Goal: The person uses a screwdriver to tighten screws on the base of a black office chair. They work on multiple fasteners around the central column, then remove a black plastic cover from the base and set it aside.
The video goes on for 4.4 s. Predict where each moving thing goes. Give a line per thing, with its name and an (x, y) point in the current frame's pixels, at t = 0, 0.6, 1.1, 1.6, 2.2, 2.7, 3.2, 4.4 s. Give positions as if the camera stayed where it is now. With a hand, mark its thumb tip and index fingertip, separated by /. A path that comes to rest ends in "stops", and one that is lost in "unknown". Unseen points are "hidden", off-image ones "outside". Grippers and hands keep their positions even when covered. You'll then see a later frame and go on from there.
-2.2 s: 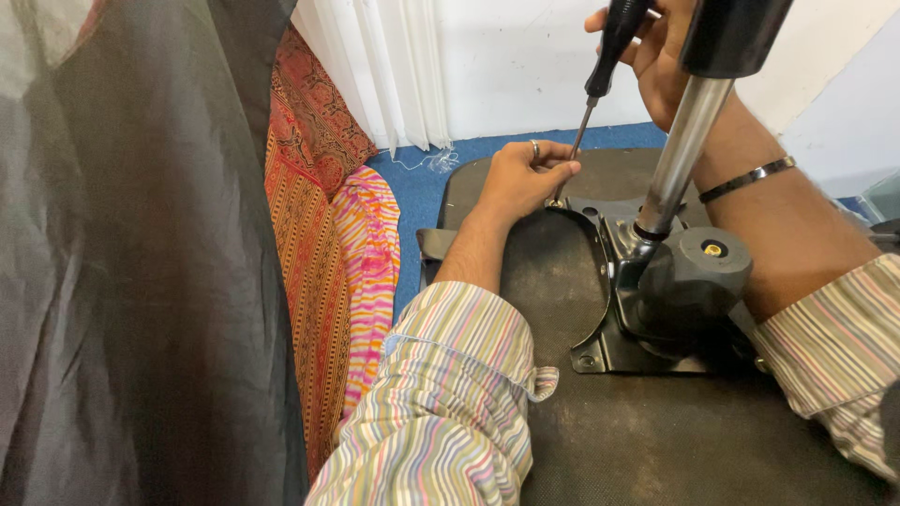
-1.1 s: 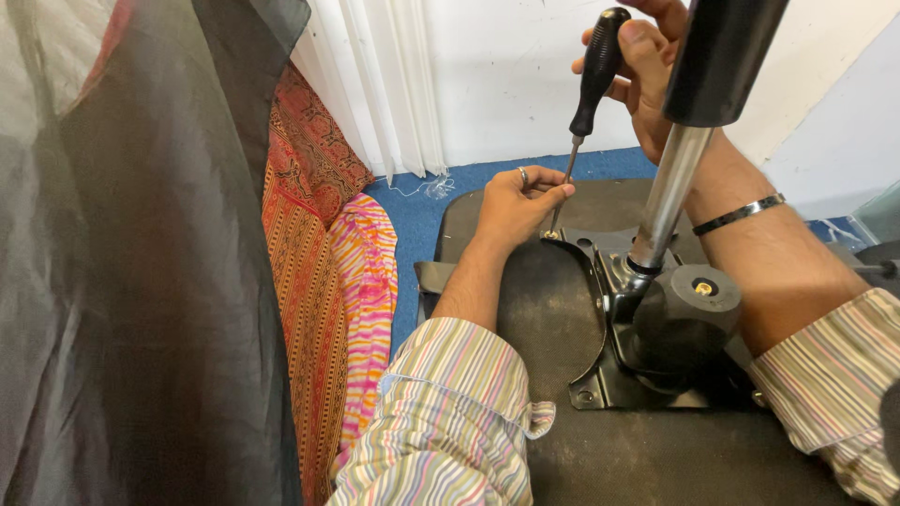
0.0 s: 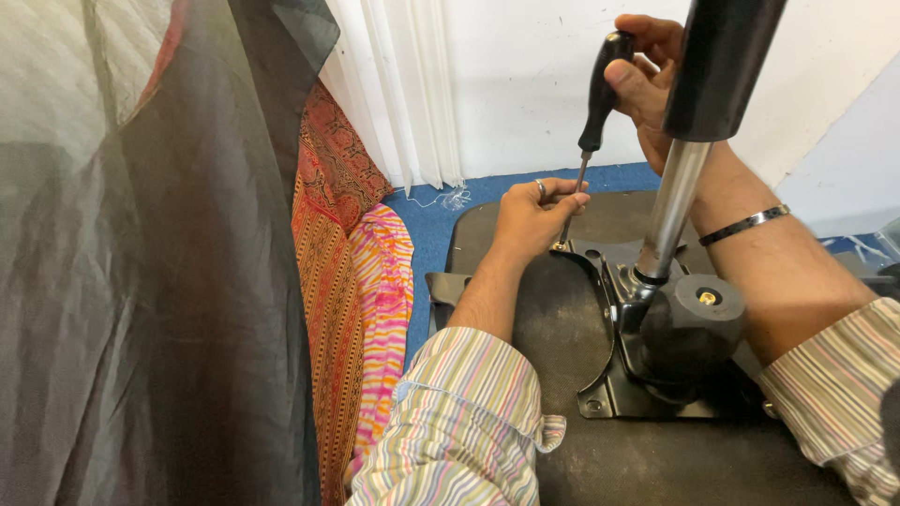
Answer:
black-handled screwdriver: (593, 132) (612, 135) (607, 135) (597, 134) (596, 136) (584, 131) (589, 131) (579, 130)
left hand: (582, 197)/(580, 187) (592, 199)/(587, 193) (581, 202)/(579, 197) (575, 204)/(574, 197) (578, 208)/(577, 202) (572, 206)/(570, 200) (574, 214)/(571, 207) (570, 213)/(566, 204)
right hand: (616, 70)/(622, 26) (654, 62)/(649, 34) (633, 61)/(640, 45) (616, 67)/(624, 32) (616, 71)/(624, 48) (595, 81)/(608, 47) (601, 73)/(613, 44) (601, 64)/(599, 46)

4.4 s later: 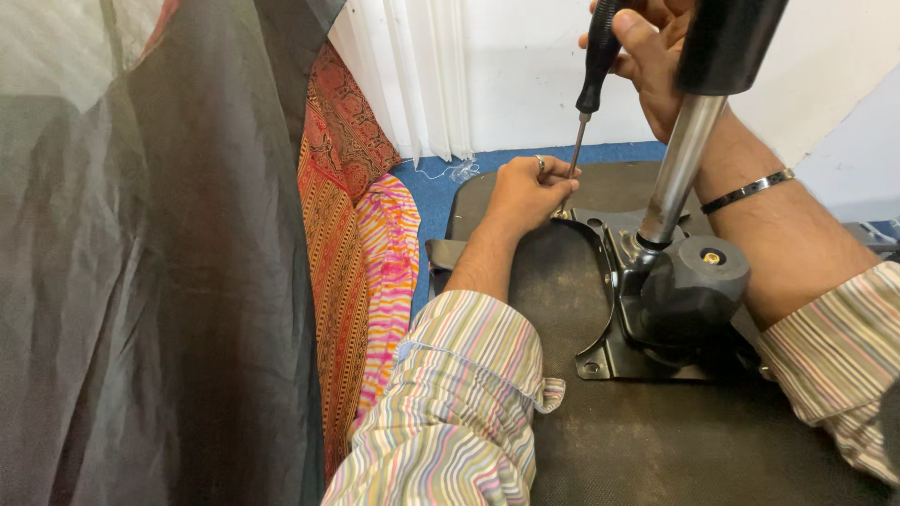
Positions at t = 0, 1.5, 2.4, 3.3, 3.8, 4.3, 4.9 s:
left hand: (575, 185)/(572, 175) (574, 189)/(568, 183) (570, 185)/(565, 179) (572, 193)/(571, 178) (562, 216)/(561, 197) stops
right hand: (616, 20)/(615, 1) (600, 25)/outside (610, 21)/(602, 26) (625, 21)/(606, 32) (624, 14)/(602, 38) (640, 15)/outside (635, 8)/outside

